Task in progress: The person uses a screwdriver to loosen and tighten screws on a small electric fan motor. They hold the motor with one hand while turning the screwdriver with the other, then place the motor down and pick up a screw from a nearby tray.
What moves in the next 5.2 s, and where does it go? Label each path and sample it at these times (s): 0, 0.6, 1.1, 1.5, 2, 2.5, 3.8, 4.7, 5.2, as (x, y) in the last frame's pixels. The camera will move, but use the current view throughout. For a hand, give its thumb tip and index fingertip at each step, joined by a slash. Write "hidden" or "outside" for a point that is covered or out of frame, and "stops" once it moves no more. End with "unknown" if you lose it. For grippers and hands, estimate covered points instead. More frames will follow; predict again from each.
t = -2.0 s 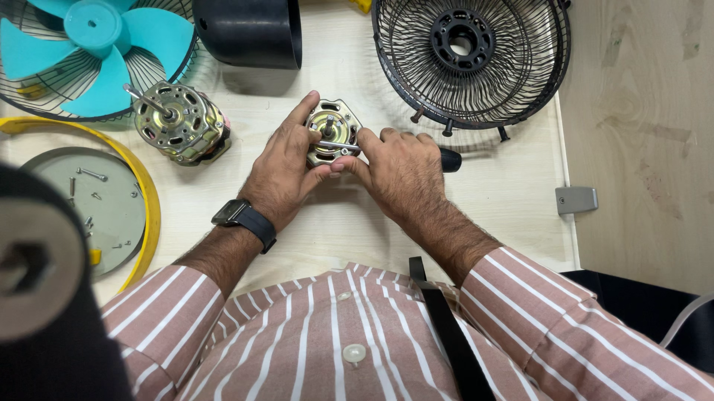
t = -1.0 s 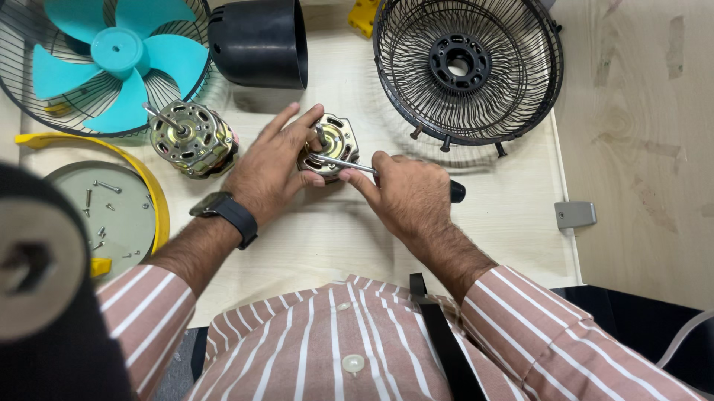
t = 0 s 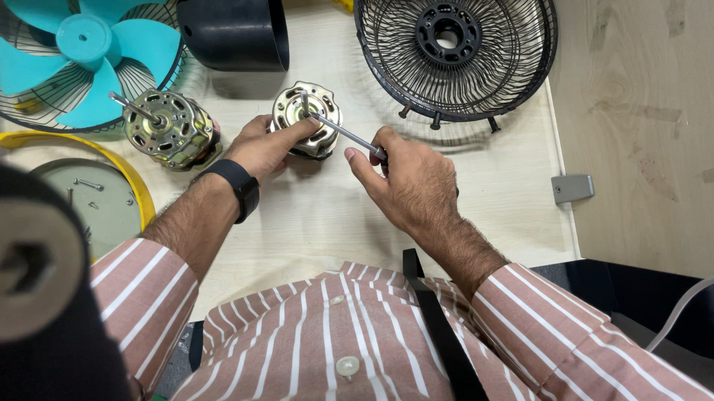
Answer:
small brass-coloured fan motor: (306, 120) (311, 125) (278, 116) stops
black-handled screwdriver: (385, 157) (380, 158) (370, 159) (377, 165) (372, 163) (363, 166) (369, 173) (372, 172) (379, 169)
left hand: (314, 124)/(284, 124) (319, 133)/(281, 115) (291, 148)/(259, 86) (299, 147)/(268, 83) (298, 141)/(266, 77) (301, 137)/(270, 74) (298, 140)/(268, 80) stops
right hand: (352, 153)/(381, 167) (357, 153)/(378, 164) (348, 155)/(365, 160) (361, 161)/(370, 164) (356, 163)/(362, 163) (346, 164)/(354, 164) (353, 168)/(362, 173) (350, 183)/(353, 157) (377, 182)/(382, 157)

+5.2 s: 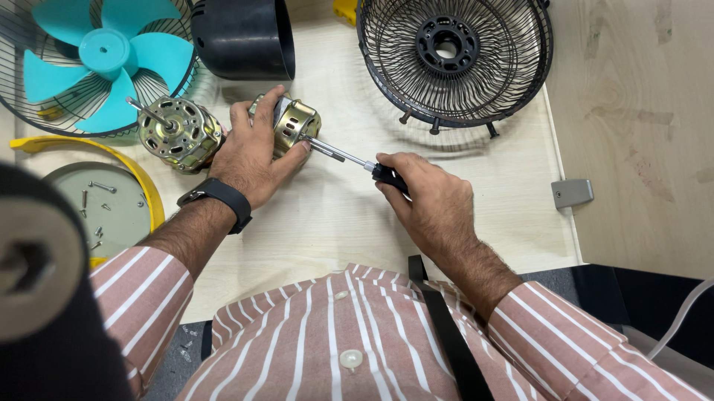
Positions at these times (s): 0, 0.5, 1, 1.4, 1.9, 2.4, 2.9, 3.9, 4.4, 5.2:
black-handled screwdriver: (382, 173) (376, 180) (379, 170) (376, 173) (374, 170) (371, 175) (361, 177) (368, 168) (355, 176) (359, 182)
left hand: (304, 146)/(275, 89) (305, 151)/(276, 87) (303, 152)/(275, 87) (304, 153)/(278, 85) (303, 153)/(275, 85) (301, 156)/(277, 84) (298, 150)/(275, 81) (298, 152)/(276, 80) (296, 153)/(273, 81) (291, 168)/(273, 85)
right hand: (380, 185)/(385, 161) (363, 190)/(367, 169) (380, 187)/(395, 175) (371, 184)/(380, 175) (382, 191)/(380, 163) (365, 185)/(372, 169) (366, 198)/(380, 183) (379, 188)/(388, 167) (369, 183)/(368, 196) (369, 191)/(368, 200)

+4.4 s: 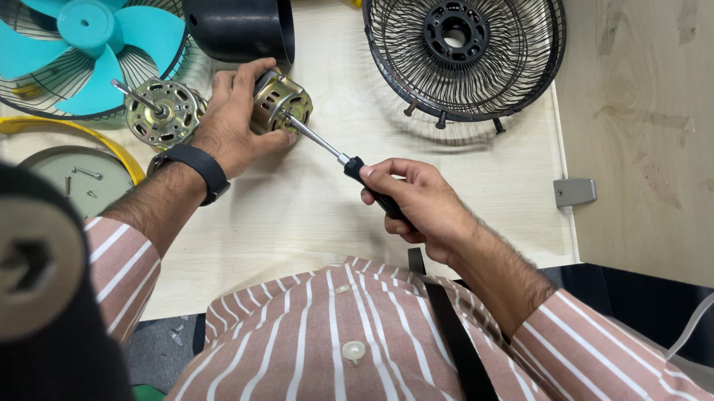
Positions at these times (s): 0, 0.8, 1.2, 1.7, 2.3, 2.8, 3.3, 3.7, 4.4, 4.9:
left hand: (293, 141)/(269, 63) (287, 156)/(269, 67) (292, 155)/(270, 67) (291, 151)/(266, 63) (290, 155)/(269, 67) (291, 157)/(270, 69) (292, 158)/(273, 72) (292, 158)/(273, 74) (292, 150)/(268, 72) (291, 150)/(267, 70)
right hand: (370, 176)/(368, 189) (369, 184)/(368, 193) (370, 203)/(381, 177) (366, 180)/(366, 208) (375, 168)/(371, 197) (372, 180)/(380, 189) (375, 195)/(387, 191) (376, 188)/(371, 201) (366, 199)/(380, 187) (362, 171)/(364, 202)

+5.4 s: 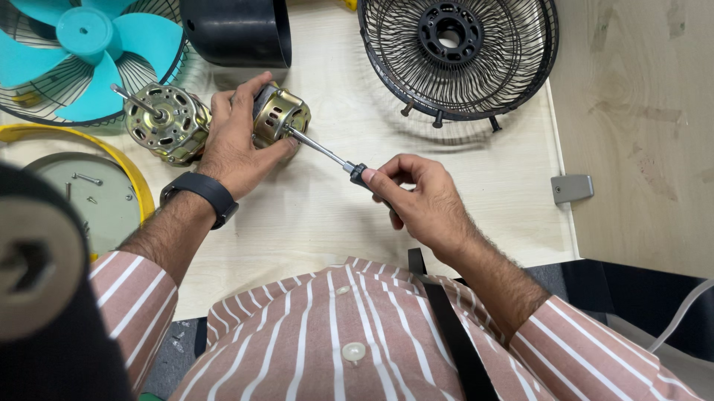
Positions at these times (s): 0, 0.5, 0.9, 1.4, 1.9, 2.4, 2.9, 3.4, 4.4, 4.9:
left hand: (296, 146)/(268, 73) (299, 144)/(268, 74) (297, 147)/(268, 80) (298, 150)/(267, 77) (295, 148)/(265, 78) (292, 161)/(267, 84) (294, 154)/(265, 78) (288, 156)/(268, 77) (284, 150)/(274, 73) (287, 148)/(271, 70)
right hand: (368, 175)/(376, 190) (371, 187)/(385, 175) (379, 173)/(370, 193) (367, 180)/(376, 171) (380, 202)/(385, 174) (381, 184)/(378, 185) (373, 202)/(378, 181) (377, 172)/(374, 190) (374, 176)/(371, 197) (373, 191)/(378, 167)

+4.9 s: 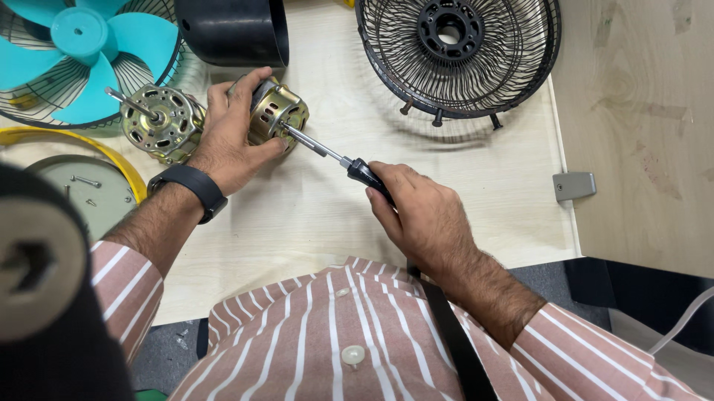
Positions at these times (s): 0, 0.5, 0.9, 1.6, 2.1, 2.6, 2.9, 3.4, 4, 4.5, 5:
small brass-coloured fan motor: (274, 114) (274, 115) (275, 116) (275, 117) (274, 115) (274, 115) (272, 112) (271, 111) (271, 112) (291, 117) (293, 136)
black-handled screwdriver: (358, 169) (353, 175) (360, 170) (353, 179) (357, 172) (350, 177) (350, 170) (355, 167) (356, 167) (383, 144) (381, 152)
left hand: (286, 148)/(269, 70) (285, 149)/(268, 71) (285, 151)/(270, 69) (280, 154)/(276, 76) (285, 150)/(268, 70) (280, 152)/(267, 69) (281, 148)/(264, 66) (286, 150)/(266, 67) (283, 150)/(272, 71) (290, 111)/(269, 82) (264, 114)/(266, 109)
right hand: (372, 193)/(377, 168) (371, 183)/(370, 189) (374, 193)/(379, 166) (367, 182)/(361, 204) (369, 195)/(366, 162) (364, 179)/(358, 189) (352, 200)/(365, 171) (361, 186)/(358, 155) (372, 155)/(372, 173) (386, 145)/(395, 178) (382, 168)/(386, 180)

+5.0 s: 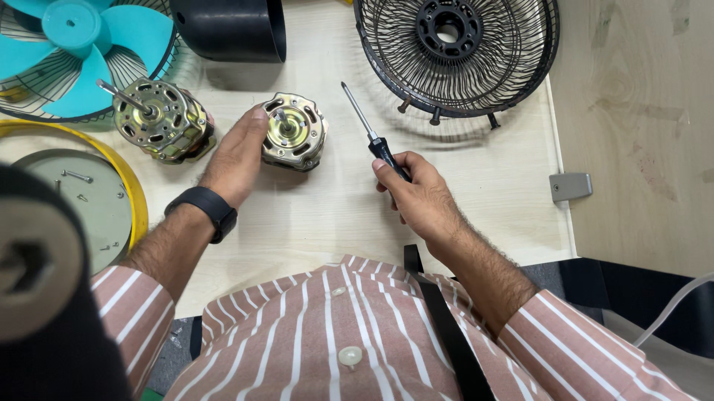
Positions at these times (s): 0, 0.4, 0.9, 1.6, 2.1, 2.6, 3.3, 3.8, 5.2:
small brass-coloured fan motor: (291, 131) (290, 132) (284, 130) (310, 139) (315, 146) (318, 147) (304, 157) (288, 161) (291, 158)
black-handled screwdriver: (379, 148) (372, 158) (371, 156) (367, 154) stops
long dark screw: (58, 187) (58, 187) (58, 187) (58, 187) (58, 187) (58, 187) (58, 187) hidden (165, 184)
left hand: (261, 109)/(263, 104) (257, 132)/(264, 124) (269, 151)/(263, 153) (288, 152)/(276, 150) (299, 163)/(290, 141) (302, 163)/(289, 141) (257, 180)/(262, 174) (85, 207)/(77, 203) (189, 169)/(192, 142)
right hand: (380, 165)/(385, 177) (369, 201)/(389, 167) (358, 204)/(389, 157) (321, 189)/(344, 115) (306, 176)/(316, 120) (308, 183)/(324, 125) (298, 190)/(311, 131) (280, 197)/(293, 134) (282, 193)/(301, 132)

